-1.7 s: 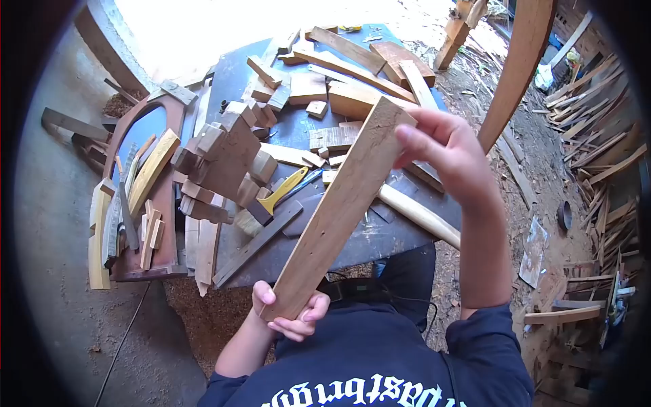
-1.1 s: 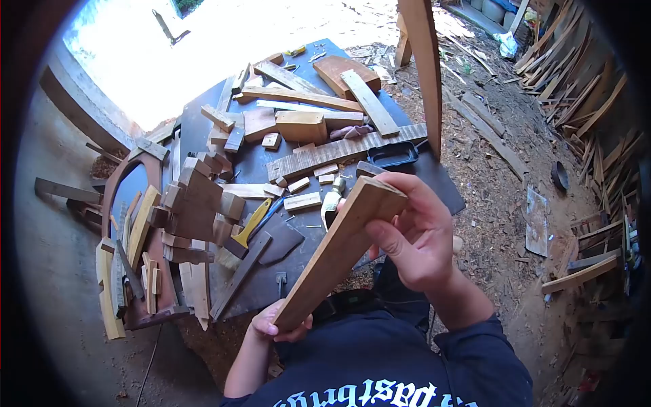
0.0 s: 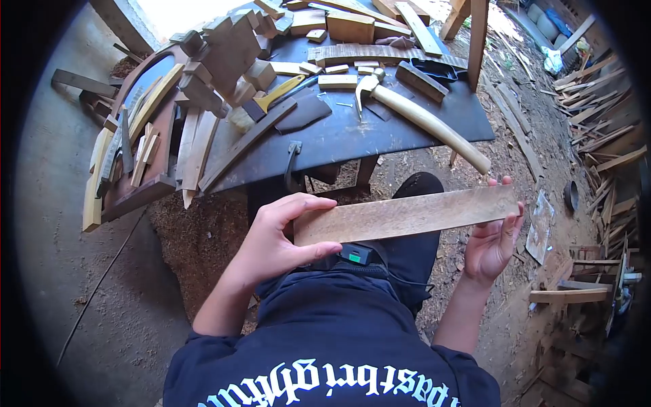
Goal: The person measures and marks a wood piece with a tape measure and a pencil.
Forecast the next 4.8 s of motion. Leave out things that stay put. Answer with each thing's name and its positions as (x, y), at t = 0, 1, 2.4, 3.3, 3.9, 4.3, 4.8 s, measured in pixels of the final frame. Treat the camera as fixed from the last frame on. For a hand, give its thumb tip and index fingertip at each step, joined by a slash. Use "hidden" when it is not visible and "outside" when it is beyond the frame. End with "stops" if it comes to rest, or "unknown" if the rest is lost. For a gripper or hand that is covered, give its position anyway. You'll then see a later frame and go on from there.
long flat wooden plank: (409, 217) (367, 198) (365, 156) (346, 150) (360, 148) (363, 144) (362, 142)
metal C-clamp: (291, 168) (291, 168) (273, 184) (274, 183) (266, 186) (267, 179) (269, 182)
left hand: (338, 252)/(332, 207) (295, 226)/(278, 193) (269, 191)/(264, 193) (286, 186)/(278, 190) (286, 183)/(267, 170) (292, 177)/(273, 166) (292, 177)/(272, 168)
right hand: (513, 218)/(518, 199) (436, 201)/(431, 190) (395, 154)/(384, 155) (352, 160)/(347, 187) (290, 180)/(286, 157) (285, 171)/(278, 158) (286, 174)/(277, 160)

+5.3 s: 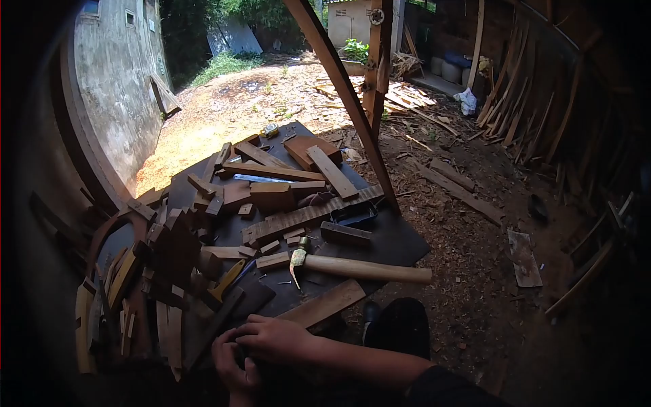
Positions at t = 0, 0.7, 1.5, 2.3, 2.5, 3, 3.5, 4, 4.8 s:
long flat wooden plank: (307, 312) (306, 314) (287, 324) (297, 321) (300, 319) (299, 320) (299, 318) (299, 319) (296, 322)
left hand: (252, 356)/(241, 350) (249, 356)/(239, 347) (253, 360)/(236, 330) (250, 359)/(243, 335) (251, 358)/(244, 336) (253, 362)/(243, 341) stops
right hand: (254, 354)/(241, 343) (253, 351)/(242, 340) (264, 359)/(254, 347) (272, 362)/(267, 346) (269, 362)/(265, 345) (275, 354)/(262, 345) (275, 352)/(268, 339) (278, 352)/(273, 344) (278, 354)/(270, 345)

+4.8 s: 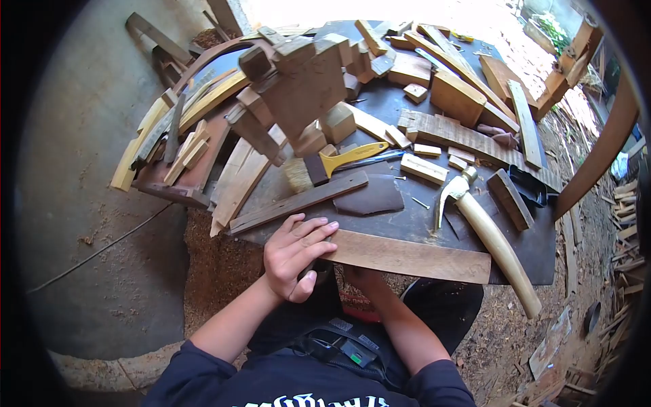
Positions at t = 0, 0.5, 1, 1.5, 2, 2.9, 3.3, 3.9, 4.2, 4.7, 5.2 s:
long flat wooden plank: (399, 256) (385, 261) (381, 256) (382, 251) (382, 255) (396, 246) stops
metal C-clamp: hidden hidden hidden hidden hidden (331, 255) (341, 251) (334, 252) (323, 258) (320, 259) (318, 258)
left hand: (315, 273)/(327, 244) (314, 275)/(328, 245) (313, 275)/(328, 246) (313, 275)/(330, 245) (316, 275)/(331, 244) (327, 257)/(330, 248) (346, 259)/(351, 247) (347, 272)/(347, 253) (329, 260)/(336, 252) (348, 263)/(356, 260) (356, 262)/(364, 261)
right hand: (341, 261)/(340, 247) (334, 257)/(334, 236) (325, 249)/(330, 224) (340, 257)/(340, 230) (340, 270)/(338, 242) (321, 283)/(339, 243) (324, 285)/(344, 262) (315, 289)/(331, 250) (313, 285)/(335, 244) (306, 292)/(310, 275) (307, 293)/(310, 276)

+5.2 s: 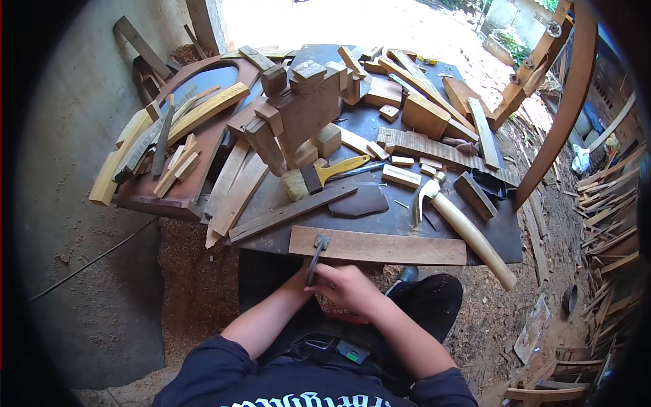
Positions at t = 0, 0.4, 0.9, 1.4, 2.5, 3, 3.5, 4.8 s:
blue pen: (359, 170) (359, 170) (359, 170) (359, 170) (432, 267) (385, 333) (367, 326) (466, 225)
short dark wooden block: (475, 196) (475, 196) (475, 196) (475, 196) (475, 196) (475, 196) (498, 210) (480, 260)
left hand: (342, 266)/(349, 265) (323, 256)/(331, 257) (276, 253)/(278, 258) (359, 244)/(352, 245) (415, 267)/(427, 263) (386, 328)/(398, 323) (364, 328)/(372, 321) (450, 232)/(444, 225)
right hand: (309, 293)/(310, 276) (354, 297)/(358, 284) (448, 267)/(459, 258) (448, 269)/(456, 260) (439, 294)/(441, 288) (435, 296)/(436, 288) (492, 222)/(502, 217) (452, 269)/(477, 251)

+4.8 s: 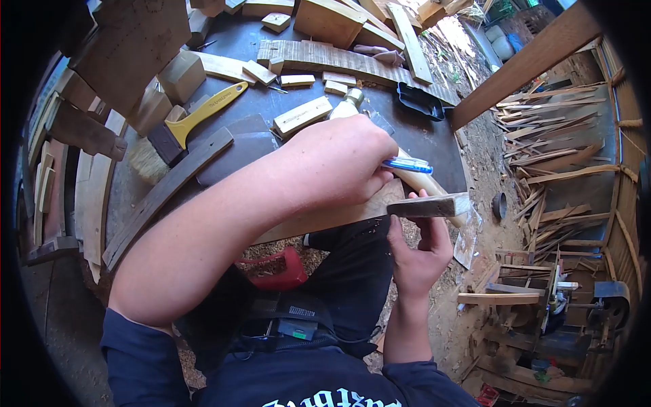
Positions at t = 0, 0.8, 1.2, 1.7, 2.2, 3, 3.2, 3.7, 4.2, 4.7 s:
blue pen: (405, 165) (406, 161) (427, 141) (411, 155) (409, 156) (363, 103) (357, 95) (352, 105) (348, 117) (358, 99)
short dark wooden block: (427, 207) (426, 207) (425, 207) (426, 207) (426, 206) (408, 127) stops
left hand: (384, 177)/(372, 166) (396, 174)/(380, 163) (414, 148)/(415, 163) (416, 160)/(408, 154) (416, 159)/(402, 157) (380, 103)/(348, 106) (377, 109)/(340, 116) (354, 120)/(337, 119) (356, 118)/(330, 117) (363, 120)/(346, 89)
right hand: (389, 219)/(419, 192) (387, 217)/(414, 195) (386, 217)/(413, 196) (385, 218)/(410, 209) (386, 218)/(410, 209) (425, 159)/(439, 134) (426, 164)/(431, 143) (343, 186)/(341, 173) (343, 187)/(341, 174) (413, 149)/(424, 132)

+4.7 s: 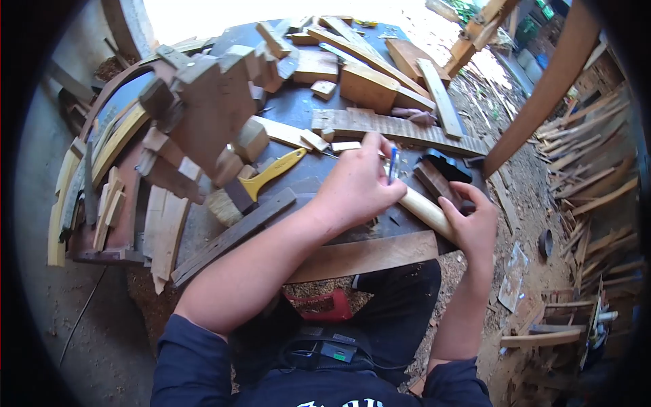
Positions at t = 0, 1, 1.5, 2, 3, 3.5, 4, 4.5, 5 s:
blue pen: (392, 169) (395, 192) (386, 180) (396, 183) hidden hidden hidden hidden (349, 177)
short dark wooden block: (437, 183) (422, 246) (412, 186) (412, 186) (412, 186) (412, 186) (412, 186) (398, 174) (240, 169)
yellow tape measure: (367, 23) (367, 23) (367, 23) (367, 23) (363, 25) (361, 24) (384, 12) (488, 213) (433, 251)
left hand: (398, 184)/(384, 157) (407, 194)/(391, 185) (395, 184)/(387, 166) (391, 181)/(386, 162) (388, 179)/(382, 160) (391, 184)/(385, 165) (417, 197)/(401, 162) (388, 191)/(391, 162) (209, 188)/(207, 165)
right hand: (444, 202)/(454, 186) (451, 238)/(445, 223) (444, 152)/(448, 132) (381, 28)/(371, 22) (376, 27)/(371, 29) (365, 20)/(370, 18) (400, 3)/outside (520, 202)/(514, 186) (450, 218)/(430, 205)

